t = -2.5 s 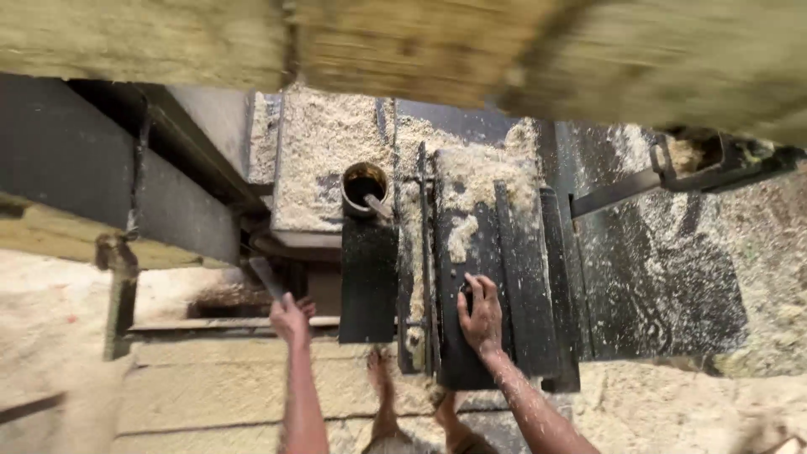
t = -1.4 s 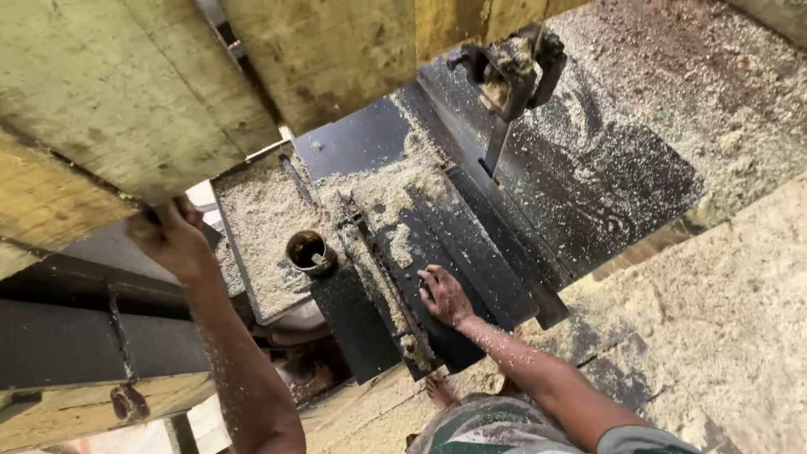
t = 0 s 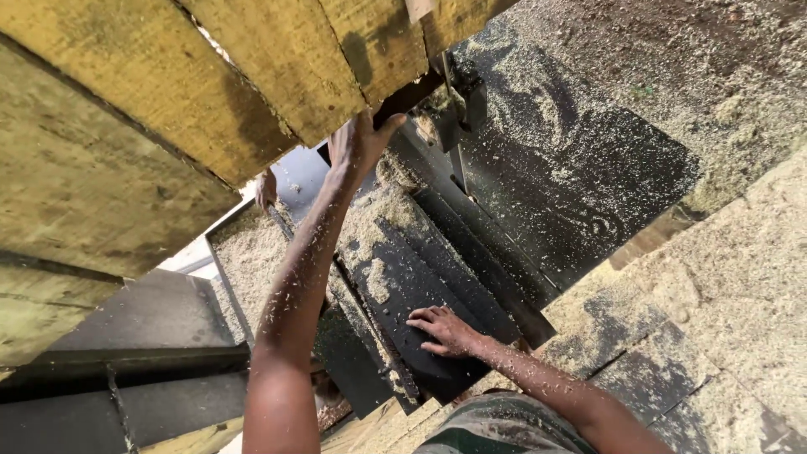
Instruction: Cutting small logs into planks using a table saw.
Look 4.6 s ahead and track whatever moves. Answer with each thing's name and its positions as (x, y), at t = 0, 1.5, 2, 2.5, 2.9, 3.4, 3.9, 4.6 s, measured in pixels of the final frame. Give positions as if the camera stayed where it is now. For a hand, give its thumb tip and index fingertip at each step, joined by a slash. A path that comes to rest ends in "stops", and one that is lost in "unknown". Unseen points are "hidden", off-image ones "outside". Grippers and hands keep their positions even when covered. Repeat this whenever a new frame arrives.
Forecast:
flat metal bar: (393, 106) (392, 111) (394, 109) (406, 106) (394, 109) (372, 115) (358, 293) (370, 391)
left hand: (401, 119)/(364, 95) (394, 131)/(383, 134) (376, 116)/(356, 89) (400, 121)/(367, 101) (362, 109)/(378, 88) (392, 106)/(378, 106) (390, 293)/(381, 294) (409, 329)/(398, 326)
right hand: (423, 347)/(408, 322) (422, 355)/(407, 330) (424, 353)/(409, 330) (427, 351)/(412, 328) (426, 347)/(411, 324) (429, 335)/(415, 312) (443, 314)/(427, 290) (508, 335)/(500, 308)

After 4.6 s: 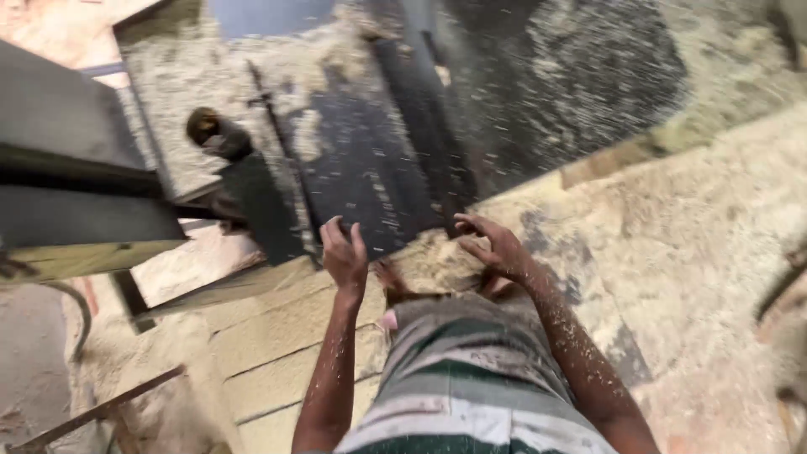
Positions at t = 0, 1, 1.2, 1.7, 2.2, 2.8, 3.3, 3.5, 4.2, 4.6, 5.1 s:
short greenish mossy log: outside outside outside outside (718, 94) (542, 192) (485, 234) (490, 271) (448, 228) (456, 213) (441, 181)
left hand: (357, 222)/(345, 217) (721, 172)/(659, 177) (777, 121)/(686, 128) (709, 112)/(651, 120) (574, 245)/(516, 222) (620, 236)/(596, 226) (565, 295)/(556, 275) (545, 292)/(538, 276) (558, 323)/(524, 291) (543, 298)/(523, 281) (521, 258)/(505, 243)
right hand: (463, 242)/(459, 214) (623, 328)/(635, 315) (680, 346)/(695, 336) (736, 299)/(742, 287) (626, 203)/(609, 201) (592, 209)/(594, 184) (543, 283)/(579, 230) (566, 330)/(586, 262) (522, 305)/(539, 238) (510, 279)/(531, 236) (489, 239)/(508, 195)

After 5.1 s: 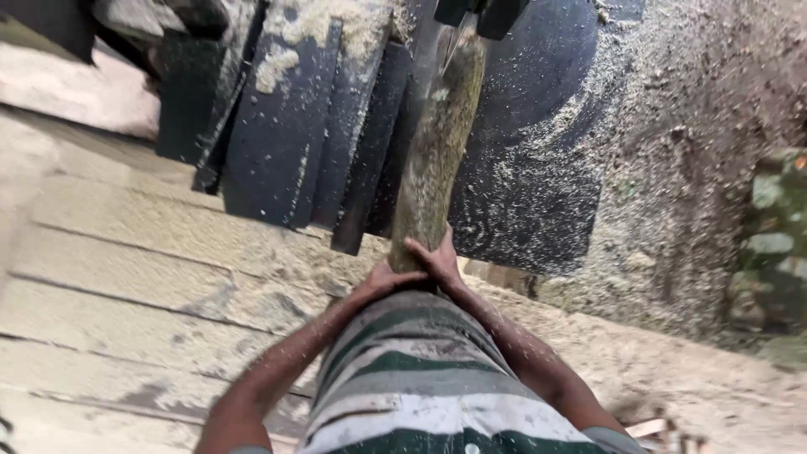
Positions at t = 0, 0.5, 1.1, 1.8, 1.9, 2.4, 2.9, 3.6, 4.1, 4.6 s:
short greenish mossy log: (439, 151) (446, 96) (443, 77) (439, 81) (436, 72) (474, 33) (469, 12) (502, 125) (431, 213) (391, 229)
left hand: (423, 278)/(415, 257) (442, 225)/(400, 198) (452, 174)/(410, 147) (433, 184)/(401, 168) (417, 227)/(397, 212) (360, 305)/(353, 299) (351, 291)/(345, 282) (379, 278)/(377, 268) (400, 345)/(379, 290) (372, 364)/(350, 313)
right hand: (410, 243)/(447, 221) (424, 188)/(455, 168) (438, 144)/(464, 135) (462, 118)/(459, 118) (466, 104)/(472, 101) (503, 55)/(510, 55) (550, 248)/(596, 269) (467, 170)/(530, 155) (388, 300)/(444, 271) (372, 307)/(411, 278)

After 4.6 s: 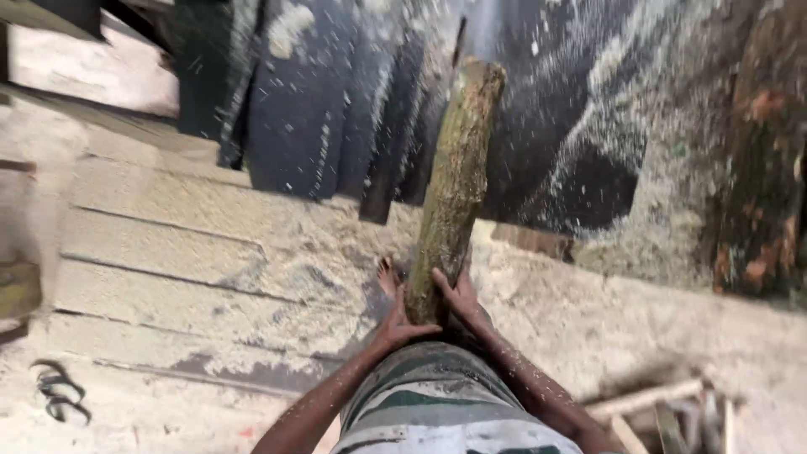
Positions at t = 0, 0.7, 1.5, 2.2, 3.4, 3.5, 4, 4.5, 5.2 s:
short greenish mossy log: (456, 189) (458, 140) (468, 75) (463, 43) outside outside (467, 98) (363, 205) (364, 81)
left hand: (438, 326)/(409, 278) (446, 285)/(409, 227) (468, 180)/(420, 145) (469, 128)/(426, 115) (371, 270)/(367, 268) (365, 273)/(361, 267) (382, 290)/(377, 278) (366, 332)/(359, 309) (386, 242)/(334, 184)
right hand: (435, 271)/(470, 241) (450, 222)/(476, 205) (474, 138)/(495, 129) (475, 121)/(486, 102) (502, 119)/(517, 100) (497, 103)/(512, 88) (440, 149)/(501, 119) (341, 290)/(397, 254) (348, 184)/(408, 159)

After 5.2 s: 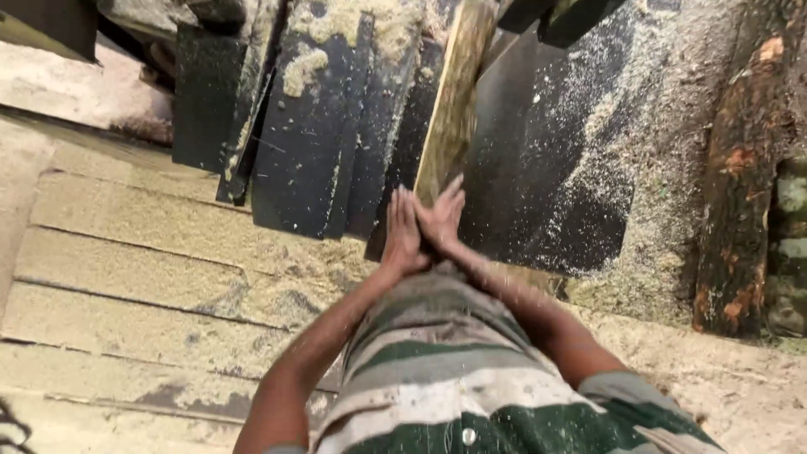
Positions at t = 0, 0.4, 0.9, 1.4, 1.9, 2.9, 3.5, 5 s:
short greenish mossy log: (451, 107) (468, 97) (458, 106) (450, 74) outside outside outside hidden
long dark log with orange patches: (741, 158) (741, 158) (741, 158) (741, 158) (741, 158) (741, 158) (662, 203) (576, 125)
left hand: (442, 254)/(404, 196) (458, 195)/(425, 134) (413, 202)/(419, 184) (422, 119)/(434, 94) (418, 227)/(416, 209) (367, 304)/(354, 298) (421, 312)/(414, 302) (558, 250)/(534, 260)
right hand: (410, 197)/(466, 178) (437, 137)/(481, 126) (451, 188)/(454, 175) (478, 123)/(478, 120) (481, 228)/(492, 204) (703, 342)/(652, 332) (668, 320)/(669, 326) (576, 256)/(585, 256)

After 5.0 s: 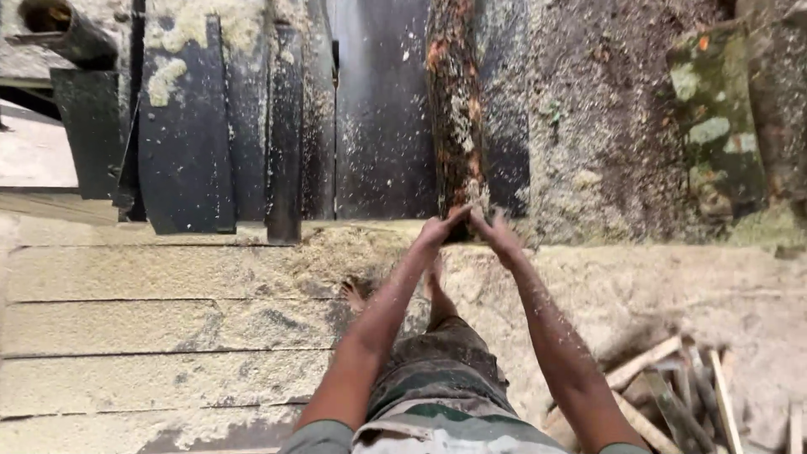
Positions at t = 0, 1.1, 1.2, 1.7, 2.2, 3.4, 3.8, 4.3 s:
long dark log with orange patches: (454, 82) (405, 137) (406, 147) (391, 154) (376, 169) (369, 125) (365, 123) (295, 98)
left hand: (466, 212)/(458, 228) (345, 300)/(317, 274) (342, 305)/(320, 284) (285, 298)/(269, 277) (266, 327)/(248, 298) (167, 213)/(148, 192) (148, 197)/(133, 173) (170, 150)/(147, 127)
right hand: (474, 214)/(503, 210) (373, 239)/(364, 241) (369, 243)/(365, 250) (332, 240)/(331, 243) (302, 260)/(312, 249) (252, 168)/(275, 165) (251, 159)/(276, 162) (268, 108)/(272, 116)

